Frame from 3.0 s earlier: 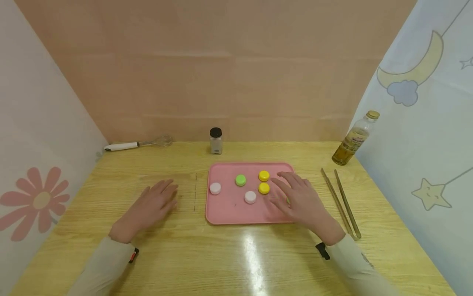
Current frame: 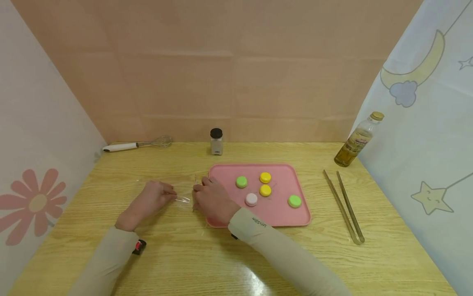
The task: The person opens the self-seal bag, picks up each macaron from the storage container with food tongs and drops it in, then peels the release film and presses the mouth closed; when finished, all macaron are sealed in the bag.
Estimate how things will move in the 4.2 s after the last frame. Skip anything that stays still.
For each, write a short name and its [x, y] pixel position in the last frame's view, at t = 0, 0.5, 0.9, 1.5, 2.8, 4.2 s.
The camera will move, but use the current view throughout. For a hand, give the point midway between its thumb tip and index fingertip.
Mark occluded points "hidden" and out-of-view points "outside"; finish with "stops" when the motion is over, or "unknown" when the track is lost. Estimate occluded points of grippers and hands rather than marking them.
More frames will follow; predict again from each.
clear self-seal plastic bag: [171, 194] [171, 194] [171, 194] [170, 192] [170, 181] [172, 177]
left hand: [177, 198] [177, 197] [177, 195] [172, 188] [153, 173] [149, 184]
right hand: [196, 205] [196, 205] [196, 202] [195, 190] [195, 177] [207, 176]

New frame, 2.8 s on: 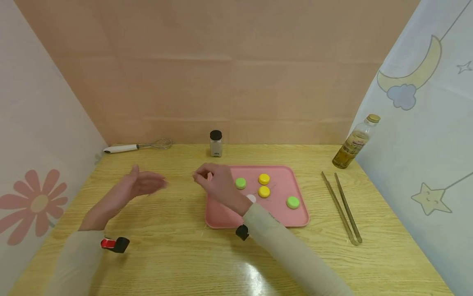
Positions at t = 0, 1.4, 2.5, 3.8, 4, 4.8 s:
clear self-seal plastic bag: [170, 182] [172, 178] [171, 195] stops
left hand: [153, 174] [149, 184] [143, 196] [174, 200] [173, 200] [178, 198]
right hand: [195, 178] [207, 177] [199, 196] [199, 203] [198, 205] [197, 206]

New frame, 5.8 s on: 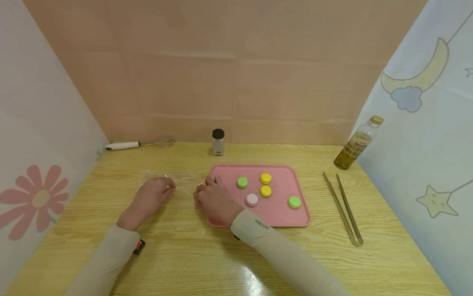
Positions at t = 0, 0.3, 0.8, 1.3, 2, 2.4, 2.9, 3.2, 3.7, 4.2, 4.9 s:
right hand: [198, 205] [198, 205] [198, 205] [201, 202] [222, 196] [252, 205] [297, 219] [332, 227] [365, 227] [356, 217] [355, 217]

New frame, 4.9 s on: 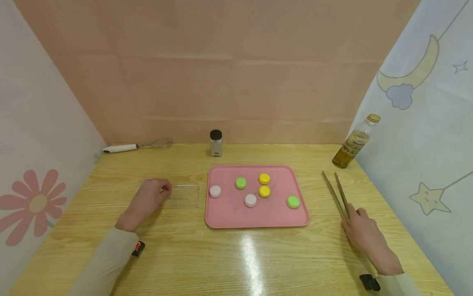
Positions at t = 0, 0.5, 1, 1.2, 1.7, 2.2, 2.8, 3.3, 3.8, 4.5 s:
metal food tongs: [343, 207] [344, 207] [345, 204] [344, 202] [338, 207] [339, 217] [336, 226] [332, 225] [331, 225] [300, 219]
green macaron: [293, 201] [293, 201] [293, 201] [293, 201] [293, 201] [293, 201] [293, 201] [293, 202] [291, 200] [258, 198]
right hand: [353, 215] [360, 214] [360, 212] [357, 211] [353, 219] [357, 231] [355, 239] [350, 237] [349, 236] [317, 227]

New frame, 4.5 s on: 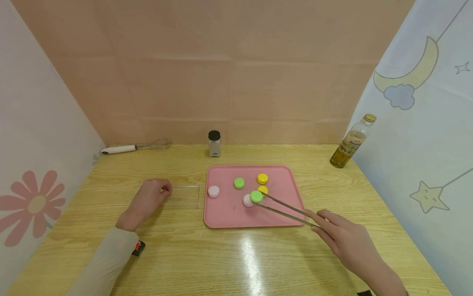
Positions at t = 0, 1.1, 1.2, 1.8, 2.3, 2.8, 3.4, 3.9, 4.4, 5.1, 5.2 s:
metal food tongs: [297, 215] [236, 200] [234, 200] [217, 200] [209, 198] [200, 197] [193, 195] [194, 196] [211, 199] [245, 206] [249, 207]
green macaron: [256, 197] [200, 193] [197, 195] [182, 196] [174, 195] [168, 197] hidden hidden hidden hidden hidden
right hand: [314, 224] [246, 205] [243, 205] [226, 204] [219, 203] [207, 200] [200, 198] [201, 199] [222, 204] [256, 212] [261, 213]

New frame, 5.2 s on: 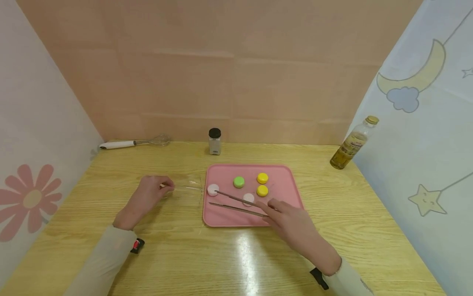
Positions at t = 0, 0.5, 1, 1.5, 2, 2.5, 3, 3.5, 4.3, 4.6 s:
metal food tongs: [250, 207] [271, 217] [290, 223] [289, 222] [283, 219] [281, 218] [281, 217] [261, 207] [231, 196] [227, 195]
pale pink macaron: [248, 198] [248, 198] [248, 198] [248, 198] [248, 199] [247, 200] [246, 197] [224, 192] [196, 186] [192, 186]
right hand: [261, 214] [289, 228] [310, 236] [306, 233] [299, 229] [296, 227] [294, 224] [274, 216] [241, 202] [236, 200]

